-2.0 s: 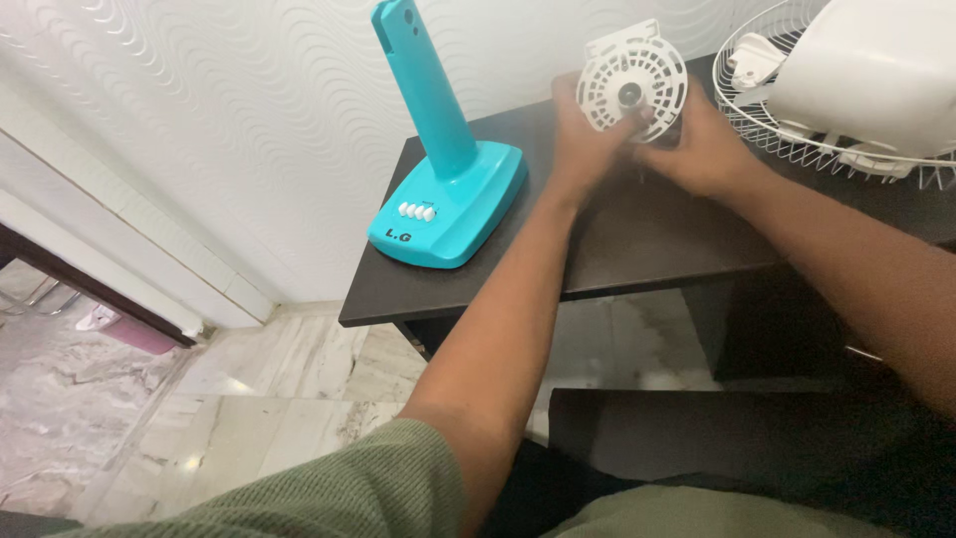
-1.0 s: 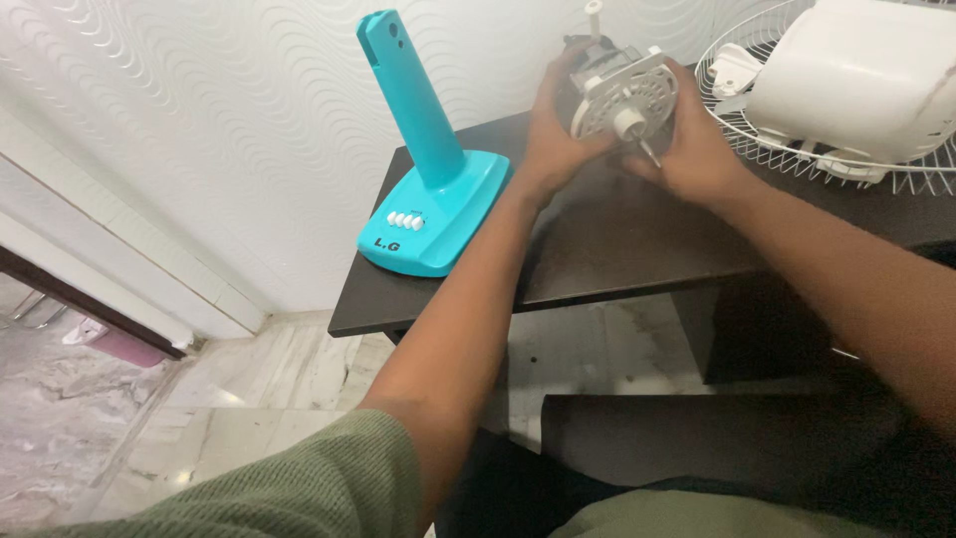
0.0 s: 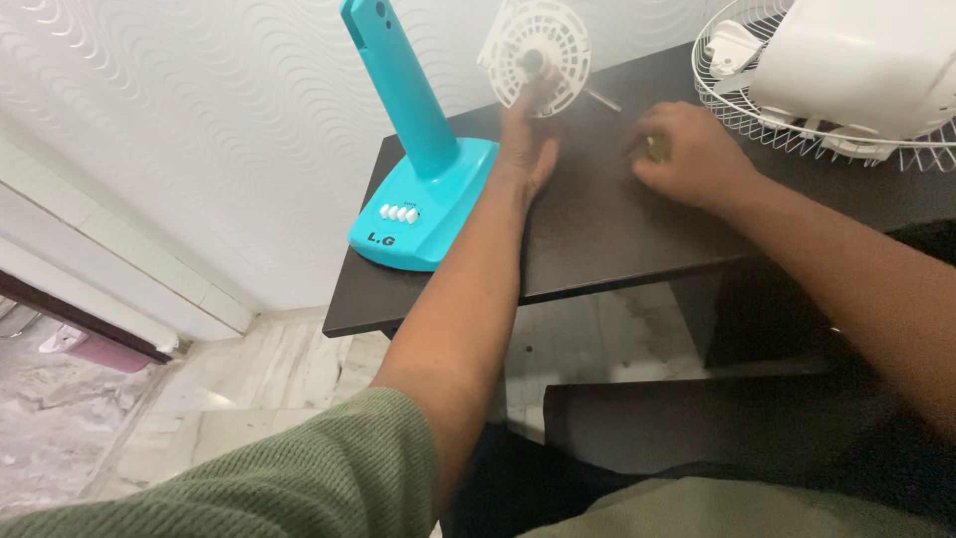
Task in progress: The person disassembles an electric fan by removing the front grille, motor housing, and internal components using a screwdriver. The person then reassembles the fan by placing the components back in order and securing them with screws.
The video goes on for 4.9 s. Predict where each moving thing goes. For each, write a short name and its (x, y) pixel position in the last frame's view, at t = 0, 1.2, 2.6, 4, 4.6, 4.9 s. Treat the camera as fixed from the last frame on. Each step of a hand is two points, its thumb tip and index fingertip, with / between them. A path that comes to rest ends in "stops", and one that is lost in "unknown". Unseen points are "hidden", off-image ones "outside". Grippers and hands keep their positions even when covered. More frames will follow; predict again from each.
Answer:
fan motor with round white slotted cover: (538, 58) (575, 85) (582, 92) stops
yellow-handled screwdriver: (654, 146) (659, 89) (657, 78) stops
left hand: (550, 78)/(548, 55) (577, 109)/(565, 67) (589, 113)/(572, 72) stops
right hand: (640, 166)/(632, 154) (652, 89)/(649, 82) (644, 82)/(650, 71) stops

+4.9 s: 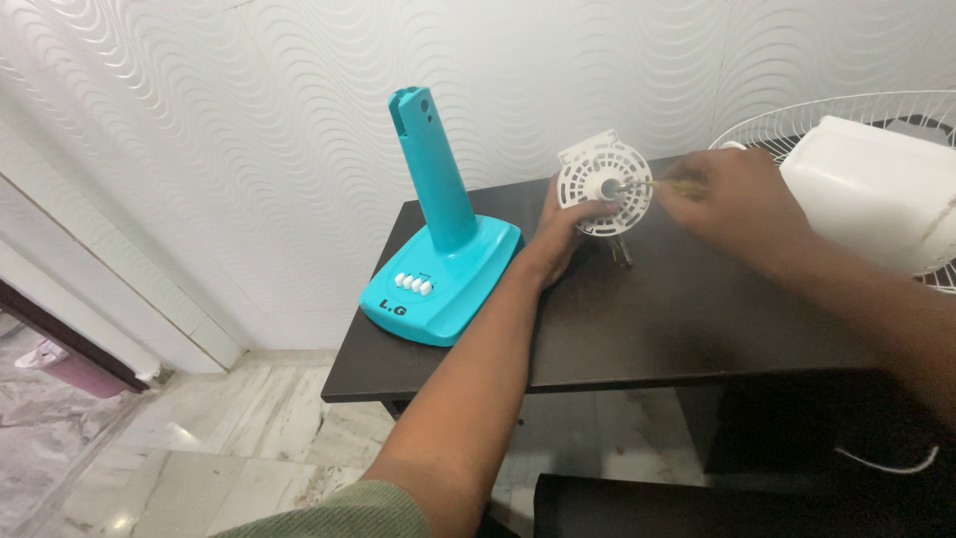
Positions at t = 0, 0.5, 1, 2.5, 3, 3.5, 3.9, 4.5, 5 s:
yellow-handled screwdriver: (671, 185) (657, 177) (654, 187) (646, 183) (646, 184) (650, 182) (662, 177) (650, 186) (660, 180)
right hand: (660, 192)/(670, 180) (658, 177)/(680, 182) (661, 195)/(689, 201) (652, 185)/(676, 186) (666, 180)/(653, 165) (660, 187)/(684, 195) (667, 185)/(678, 182) (658, 190)/(671, 191) (672, 184)/(690, 187)

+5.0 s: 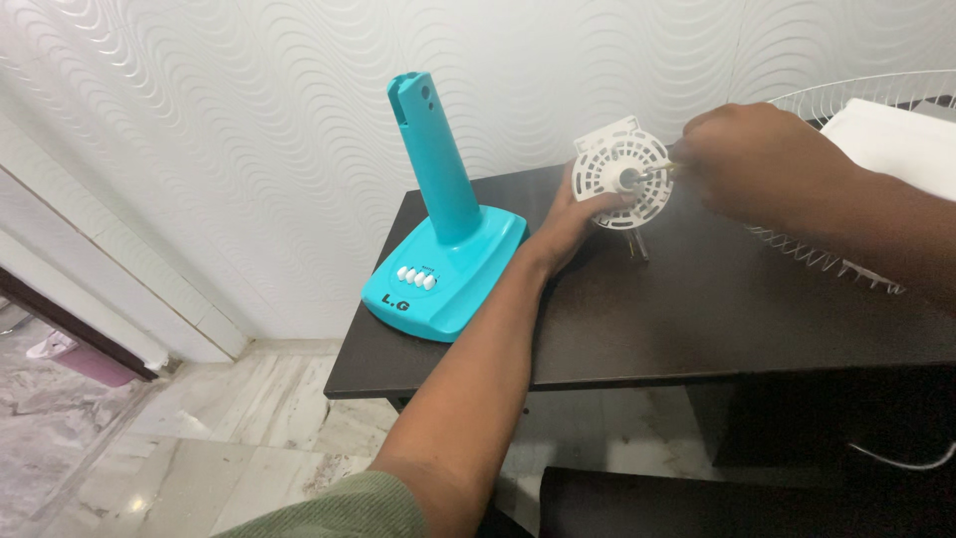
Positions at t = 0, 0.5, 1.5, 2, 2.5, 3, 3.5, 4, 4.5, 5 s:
fan motor with round white slotted cover: (623, 176) (624, 174) (628, 174) (626, 174) (631, 173) (641, 178) (642, 178) (654, 214) (643, 209) (647, 209)
yellow-handled screwdriver: (671, 166) (667, 165) (678, 165) (674, 163) (675, 165) (700, 164) (711, 168) (701, 220) (713, 216) (713, 212)
left hand: (626, 199)/(603, 153) (627, 197)/(605, 151) (633, 197)/(597, 153) (631, 197)/(601, 152) (634, 194)/(603, 150) (633, 196)/(623, 162) (633, 198)/(618, 165) (644, 221)/(629, 178) (638, 206)/(623, 168) (653, 198)/(646, 166)
right hand: (683, 171)/(702, 174) (676, 170)/(703, 179) (707, 176)/(709, 167) (686, 176)/(717, 173) (714, 171)/(676, 161) (706, 179)/(710, 162) (721, 186)/(714, 162) (691, 226)/(712, 229) (725, 218)/(738, 213) (713, 217)/(718, 214)

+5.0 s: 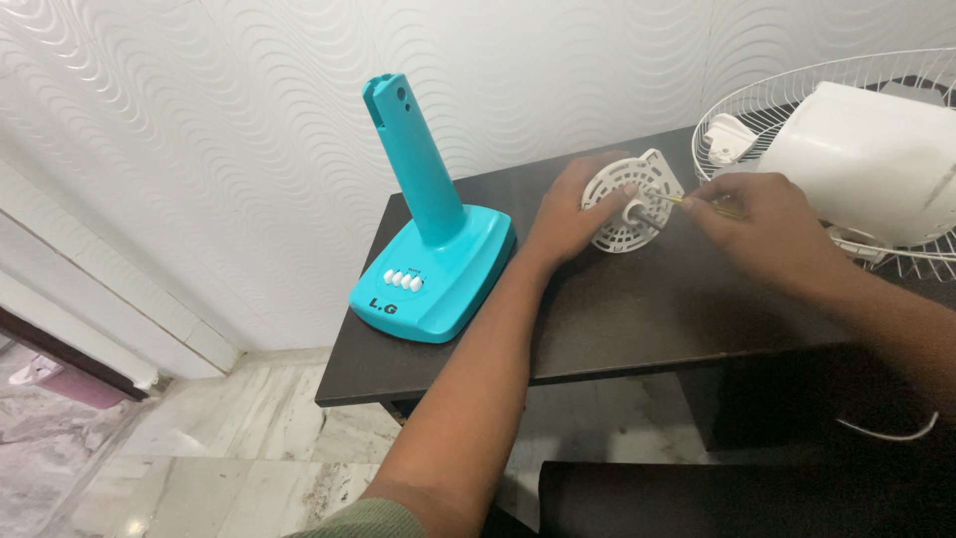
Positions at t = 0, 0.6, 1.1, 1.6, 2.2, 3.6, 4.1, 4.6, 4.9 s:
yellow-handled screwdriver: (692, 202) (677, 194) (677, 194) (678, 201) (679, 197) (674, 189) (685, 188) stops
right hand: (692, 207)/(697, 203) (697, 219)/(689, 199) (683, 195)/(706, 211) (689, 211)/(686, 194) (688, 211)/(693, 197) (683, 199)/(699, 189) (681, 200)/(688, 184) (680, 201)/(691, 185) (677, 200)/(683, 184)

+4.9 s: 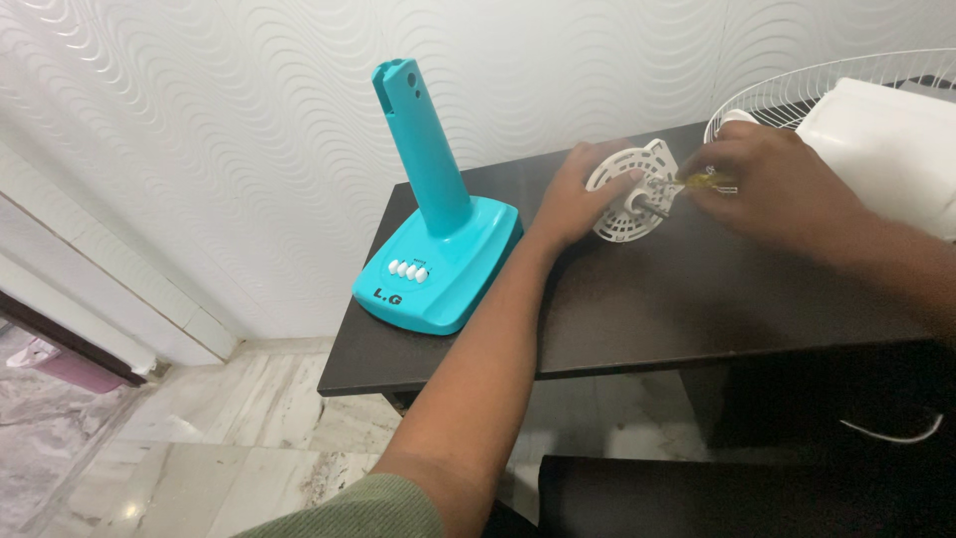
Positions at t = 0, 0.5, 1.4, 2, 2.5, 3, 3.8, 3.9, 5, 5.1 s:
fan motor with round white slotted cover: (629, 190) (630, 190) (628, 190) (626, 188) (626, 190) (626, 192) (623, 194) (622, 193) (612, 180) (613, 179)
yellow-handled screwdriver: (695, 181) (697, 183) (692, 186) (673, 177) (670, 182) (694, 164) (694, 195) (687, 212) (676, 213) (675, 211)
left hand: (636, 175)/(628, 148) (636, 176)/(629, 149) (633, 172)/(628, 160) (622, 158)/(627, 160) (624, 157)/(629, 155) (625, 165)/(625, 158) (618, 183)/(614, 147) (620, 184)/(615, 152) (601, 163)/(599, 151) (601, 163)/(599, 151)
right hand: (685, 193)/(691, 177) (695, 194)/(704, 178) (692, 203)/(695, 186) (659, 200)/(665, 171) (651, 194)/(667, 177) (651, 200)/(672, 142) (700, 214)/(688, 187) (695, 235)/(684, 211) (669, 212)/(668, 204) (669, 212)/(669, 204)

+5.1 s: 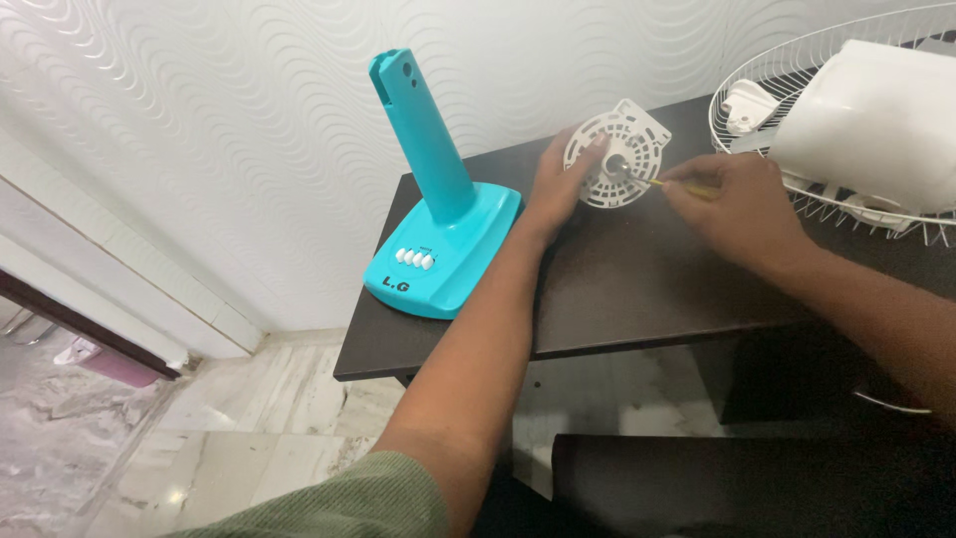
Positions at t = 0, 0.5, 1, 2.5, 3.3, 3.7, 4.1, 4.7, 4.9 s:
yellow-handled screwdriver: (677, 187) (667, 178) (659, 202) (656, 191) (660, 192) (697, 158) (691, 157) stops
left hand: (601, 141)/(600, 129) (605, 143)/(603, 129) (610, 148)/(608, 132) (610, 149)/(608, 134) (613, 149)/(600, 128) (619, 151)/(609, 132) stops
right hand: (670, 188)/(670, 179) (657, 183)/(678, 187) (659, 217)/(649, 196) (659, 198)/(676, 201) (666, 204)/(656, 192) (688, 167)/(695, 160) (680, 167)/(690, 158) stops

